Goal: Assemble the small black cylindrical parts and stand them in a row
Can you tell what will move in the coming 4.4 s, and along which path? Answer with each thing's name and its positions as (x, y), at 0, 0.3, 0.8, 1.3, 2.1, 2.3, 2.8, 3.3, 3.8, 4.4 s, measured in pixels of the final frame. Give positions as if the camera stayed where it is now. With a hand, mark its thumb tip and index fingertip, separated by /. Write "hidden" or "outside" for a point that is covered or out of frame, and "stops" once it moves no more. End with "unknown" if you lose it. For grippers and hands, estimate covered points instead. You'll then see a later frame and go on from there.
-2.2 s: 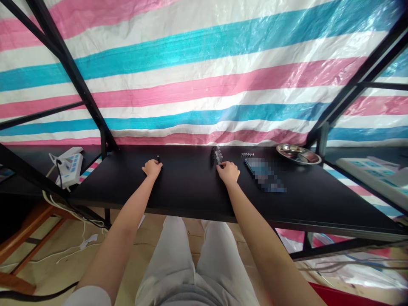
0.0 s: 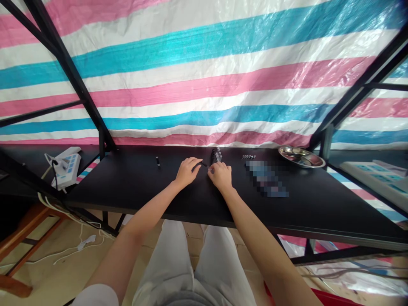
black cap with applicator wand: (197, 166) (197, 169) (191, 171) (189, 168) (174, 161) (165, 160) stops
small clear tube: (211, 170) (211, 170) (204, 171) (198, 170) (172, 166) (165, 165) stops
left hand: (200, 165)/(203, 161) (199, 169)/(205, 163) (197, 172)/(198, 169) (196, 169)/(195, 164) (176, 164)/(175, 166) (167, 164)/(167, 165) (165, 164)/(164, 165) (166, 164)/(163, 165) (167, 165)/(165, 168) (209, 167)/(213, 157)
right hand: (211, 169)/(211, 170) (210, 170)/(211, 171) (205, 172)/(205, 173) (199, 172)/(200, 174) (198, 173)/(195, 175) (198, 174)/(196, 175) (199, 173)/(197, 175) (215, 168)/(213, 170) (217, 171)/(216, 167) (215, 169)/(216, 163)

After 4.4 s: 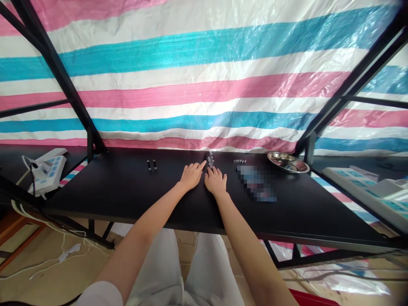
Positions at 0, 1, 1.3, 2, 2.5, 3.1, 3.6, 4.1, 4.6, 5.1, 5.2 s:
black cap with applicator wand: hidden (177, 170) (173, 169) (174, 169) (183, 171) (185, 170) (186, 166) (166, 160) (159, 163) stops
small clear tube: hidden (199, 166) (194, 166) (193, 168) (192, 170) (190, 173) (189, 172) (165, 165) (159, 167) stops
left hand: (200, 172)/(205, 162) (182, 169)/(181, 168) (179, 168)/(178, 166) (179, 167)/(180, 164) (186, 170)/(186, 167) (190, 173)/(189, 174) (191, 174)/(190, 174) (167, 165)/(166, 165) (160, 167)/(159, 167) stops
right hand: (207, 174)/(208, 168) (200, 174)/(198, 172) (200, 170)/(199, 170) (199, 171)/(199, 170) (198, 172)/(197, 168) (194, 174)/(191, 169) (189, 179)/(188, 170) (189, 181)/(187, 172) (190, 181)/(187, 173) (191, 180)/(188, 174) (193, 179)/(190, 174)

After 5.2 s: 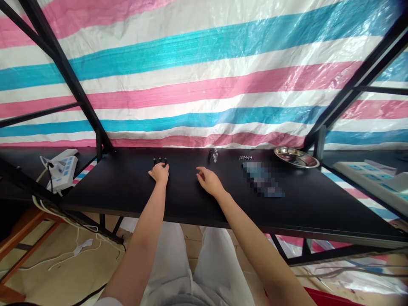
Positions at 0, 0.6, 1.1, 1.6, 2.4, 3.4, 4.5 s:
black cap with applicator wand: hidden hidden hidden hidden (201, 158) (190, 167) (190, 168)
small clear tube: hidden hidden hidden (216, 159) (213, 158) (200, 167) (198, 168)
left hand: (167, 164)/(165, 165) (178, 165)/(177, 168) (204, 173)/(205, 161) (208, 163)/(210, 156) (202, 158)/(203, 157) (193, 166)/(195, 164) (193, 167)/(194, 165)
right hand: (199, 175)/(196, 170) (218, 167)/(218, 164) (214, 161)/(216, 161) (215, 161)/(216, 161) (212, 162)/(212, 164) (199, 169)/(200, 170) (197, 170)/(199, 171)

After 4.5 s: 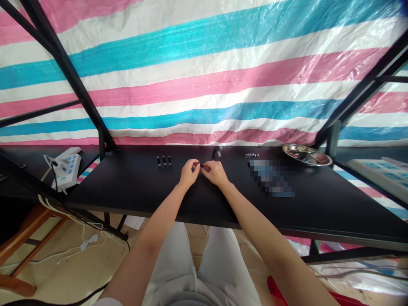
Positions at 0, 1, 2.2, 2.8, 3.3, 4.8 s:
black cap with applicator wand: (195, 166) (185, 160) (175, 158) stops
small clear tube: (203, 167) (185, 165) (176, 163) stops
small clear tube: hidden hidden hidden hidden (220, 153) (204, 162)
left hand: (198, 165)/(199, 163) (188, 165)/(186, 165) (177, 164)/(176, 166) (207, 168)/(208, 168) (212, 158)/(217, 148) (189, 161)/(189, 160)
right hand: (202, 168)/(204, 170) (198, 171)/(195, 168) (210, 166)/(209, 165) (221, 160)/(221, 158) (220, 155)/(221, 155) (206, 163)/(206, 165)

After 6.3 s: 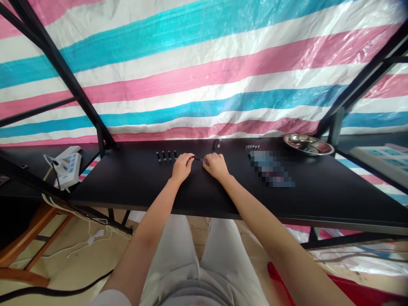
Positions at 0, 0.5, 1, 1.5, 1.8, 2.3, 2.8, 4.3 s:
black cap with applicator wand: (189, 160) (192, 163) (193, 163) (191, 162) (193, 156) (182, 152) stops
small clear tube: (203, 161) (204, 161) (203, 161) (200, 161) (193, 161) (182, 156) stops
left hand: (193, 159)/(195, 156) (197, 163)/(197, 161) (197, 164)/(197, 162) (196, 160)/(195, 159) (167, 149)/(175, 154) (164, 149)/(172, 153) (168, 150)/(176, 155) (188, 154)/(192, 159)
right hand: (205, 161)/(205, 162) (205, 160)/(204, 160) (204, 163)/(203, 163) (200, 163)/(201, 163) (193, 162)/(194, 162) (183, 159)/(184, 158) (195, 157)/(195, 157) (212, 150)/(213, 150)

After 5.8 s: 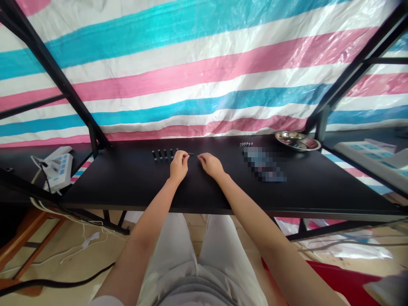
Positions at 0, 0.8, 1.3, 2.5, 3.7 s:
black cap with applicator wand: (186, 156) (187, 160) (188, 159) (194, 152) (183, 151)
small clear tube: (199, 156) (197, 156) (196, 158) (192, 157) (184, 156)
left hand: (187, 156)/(187, 157) (190, 158)/(192, 158) (191, 159)/(191, 158) (169, 150)/(173, 153) (196, 169)/(200, 164)
right hand: (200, 158)/(198, 157) (200, 159)/(197, 156) (199, 160)/(195, 158) (190, 158)/(192, 158) (202, 166)/(200, 159)

